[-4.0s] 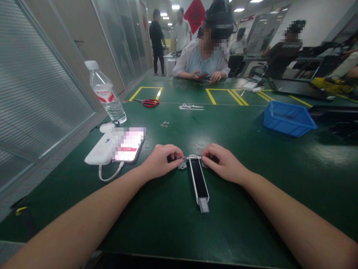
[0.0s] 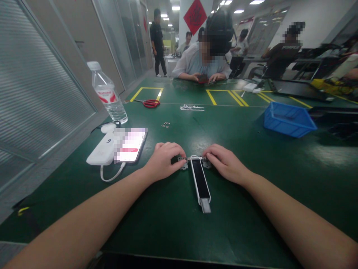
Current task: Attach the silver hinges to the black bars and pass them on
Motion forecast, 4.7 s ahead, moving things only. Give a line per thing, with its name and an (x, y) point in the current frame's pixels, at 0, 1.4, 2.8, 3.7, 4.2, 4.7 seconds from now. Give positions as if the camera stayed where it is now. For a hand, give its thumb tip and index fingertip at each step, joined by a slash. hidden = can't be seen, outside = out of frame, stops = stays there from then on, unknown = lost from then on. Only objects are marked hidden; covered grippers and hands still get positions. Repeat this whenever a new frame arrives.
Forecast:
right hand: (207, 154)/(203, 159) (205, 158)/(203, 161) (205, 158)/(203, 162) (208, 153)/(203, 158) (204, 161)/(202, 161) (207, 161)/(207, 160)

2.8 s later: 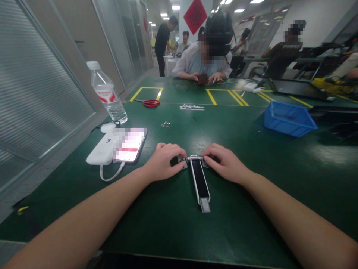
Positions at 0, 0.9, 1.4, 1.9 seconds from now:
left hand: (184, 163)/(185, 160) (183, 160)/(184, 160) (182, 155)/(185, 155) (183, 157)/(185, 157)

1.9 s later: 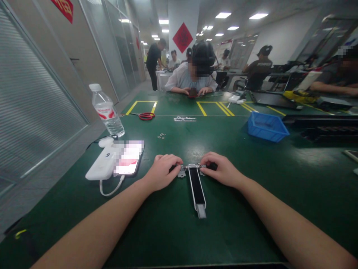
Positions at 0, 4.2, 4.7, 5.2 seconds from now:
black bar with white frame: (196, 189) hidden outside outside
silver hinge: (182, 173) (348, 175) stops

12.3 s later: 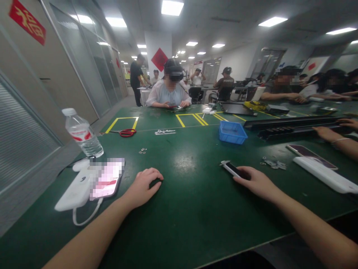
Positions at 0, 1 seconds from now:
black bar with white frame: (237, 173) (180, 200)
left hand: (160, 183)/(163, 182) (183, 221)/(183, 201)
right hand: (234, 176)/(233, 171) (255, 152)/(255, 157)

